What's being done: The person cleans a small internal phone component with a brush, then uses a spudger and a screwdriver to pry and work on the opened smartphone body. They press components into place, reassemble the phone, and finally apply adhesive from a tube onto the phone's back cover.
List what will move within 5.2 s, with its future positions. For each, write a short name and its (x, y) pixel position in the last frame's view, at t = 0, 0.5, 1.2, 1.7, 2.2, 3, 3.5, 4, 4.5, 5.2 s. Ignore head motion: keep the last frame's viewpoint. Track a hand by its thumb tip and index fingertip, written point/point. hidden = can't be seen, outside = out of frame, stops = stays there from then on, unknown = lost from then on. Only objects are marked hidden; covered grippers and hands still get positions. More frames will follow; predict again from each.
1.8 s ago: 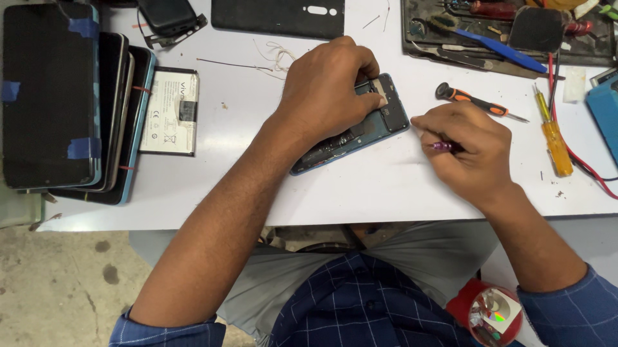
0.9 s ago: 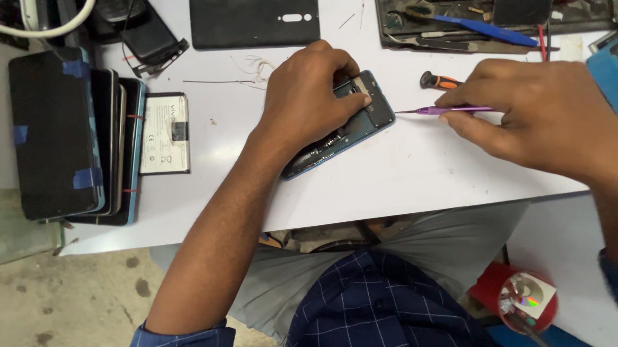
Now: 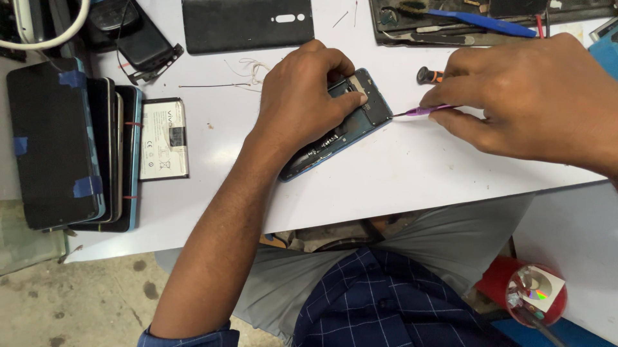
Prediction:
purple precision screwdriver: (432, 110) (425, 112) (400, 112) hidden hidden hidden hidden hidden (395, 97) (232, 24)
right hand: (445, 114)/(444, 97) (441, 113)/(428, 104) (424, 103)/(441, 91) (437, 98)/(455, 95) (441, 96)/(460, 95) (438, 102)/(453, 95) (447, 103)/(458, 95) (432, 99)/(435, 98) (423, 90)/(433, 82) (221, 40)/(203, 19)

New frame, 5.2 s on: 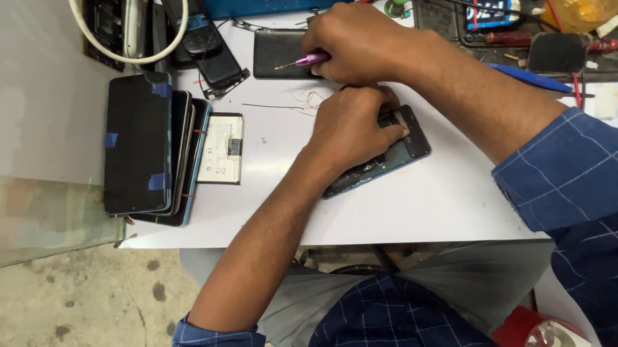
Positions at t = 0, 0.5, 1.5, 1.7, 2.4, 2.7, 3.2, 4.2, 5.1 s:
purple precision screwdriver: (309, 61) (302, 63) (443, 130) (442, 129) (444, 135) (439, 146) (467, 121) (451, 131) (432, 127)
left hand: (400, 133)/(392, 108) (398, 134)/(388, 111) (390, 129)/(388, 111) stops
right hand: (299, 72)/(286, 55) (297, 67)/(294, 56) (429, 142)/(428, 132) (425, 142)/(425, 131) (435, 143)/(423, 129) (442, 149)/(421, 136) (470, 131)/(468, 115) (469, 137)/(447, 126) (460, 118)/(454, 108)

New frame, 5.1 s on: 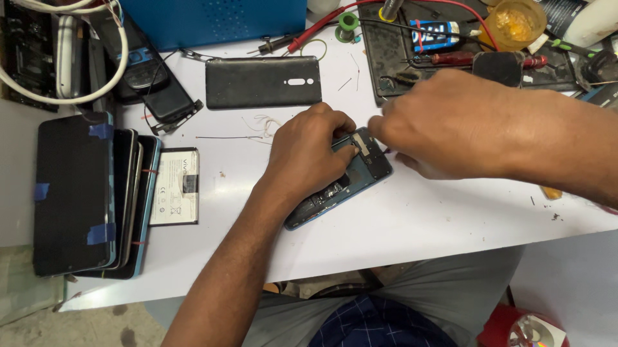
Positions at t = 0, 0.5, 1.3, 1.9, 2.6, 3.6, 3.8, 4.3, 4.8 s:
purple precision screwdriver: (389, 150) hidden hidden hidden hidden hidden hidden (410, 117) (391, 117)
left hand: (352, 153)/(349, 133) (352, 153)/(349, 133) (355, 152)/(351, 131) (354, 150)/(351, 129) (355, 151)/(353, 130) (355, 151)/(352, 132) (354, 150)/(351, 134) (344, 121)/(342, 106) (339, 105)/(333, 99)
right hand: (414, 141)/(408, 131) (411, 143)/(419, 137) (412, 141)/(400, 134) (412, 137)/(401, 132) (412, 143)/(414, 140) (411, 152)/(409, 150) (405, 154)/(399, 154) (412, 129)/(418, 112) (384, 122)/(387, 108)

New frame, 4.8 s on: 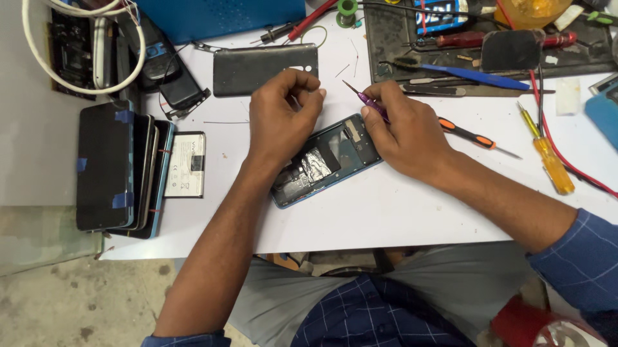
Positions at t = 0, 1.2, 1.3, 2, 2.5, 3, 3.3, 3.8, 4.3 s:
purple precision screwdriver: (372, 104) (379, 113) (377, 121) (384, 110) (387, 109) (390, 98) (377, 118) (361, 141) (363, 146)
tangle of white thread: (266, 111) (266, 111) (266, 111) (266, 111) (266, 111) (266, 111) (266, 111) (287, 110) (305, 3)
left hand: (321, 93)/(317, 87) (313, 73)/(312, 58) (313, 74)/(313, 59) (206, 17)/(204, 30) outside/(184, 22) (239, 80)/(222, 58) (305, 195)/(281, 115) (289, 119)/(273, 99) (320, 9)/(307, 11)
right hand: (363, 109)/(369, 95) (364, 120)/(369, 119) (364, 129)/(367, 126) (370, 118)/(373, 119) (370, 115)/(374, 116) (373, 107)/(376, 102) (360, 147)/(354, 107) (357, 193)/(350, 127) (362, 194)/(360, 137)

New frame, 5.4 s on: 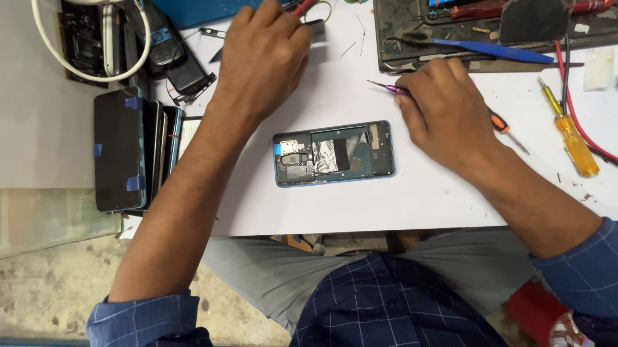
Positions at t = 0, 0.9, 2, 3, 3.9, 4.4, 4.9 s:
opened smartphone body: (334, 153) (334, 153) (334, 153) (327, 158) (333, 161) (332, 167) (336, 156)
purple precision screwdriver: (398, 90) (414, 96) stops
blue toothbrush: (483, 48) (483, 48) (407, 135) (336, 148) (420, 137) (439, 144) (446, 120)
phone back cover: (270, 43) (291, 86) (261, 97) (278, 109) stops
left hand: (301, 43)/(296, 45) (308, 65)/(314, 65) (289, 77)/(292, 64) (279, 197)/(269, 112) (280, 197)/(267, 111) (279, 195)/(273, 114) (287, 193)/(274, 109)
right hand: (397, 97)/(402, 86) (438, 82)/(439, 74) (433, 158)/(416, 139) (363, 158)/(337, 147) (448, 150)/(429, 134) (463, 162)/(448, 147) (468, 136)/(465, 117)

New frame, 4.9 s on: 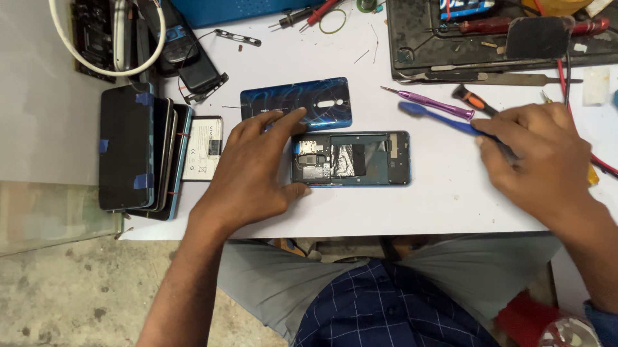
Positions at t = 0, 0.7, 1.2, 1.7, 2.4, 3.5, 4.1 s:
opened smartphone body: (351, 159) (352, 161) (352, 160) (354, 165) (353, 179) (347, 166) (346, 163)
phone back cover: (295, 105) (294, 104) (298, 98) (323, 92) (362, 143) (347, 161) (345, 161)
left hand: (303, 194)/(296, 110) (272, 135)/(275, 64) (285, 99)/(277, 86) (322, 126)/(313, 103) (308, 179)/(272, 132) (299, 198)/(279, 112) (304, 194)/(291, 120)
right hand: (482, 143)/(479, 125) (399, 186)/(401, 141) (399, 187)/(401, 142) (401, 181)/(415, 124) (401, 188)/(409, 116) (393, 194)/(386, 130) (383, 202)/(373, 146)

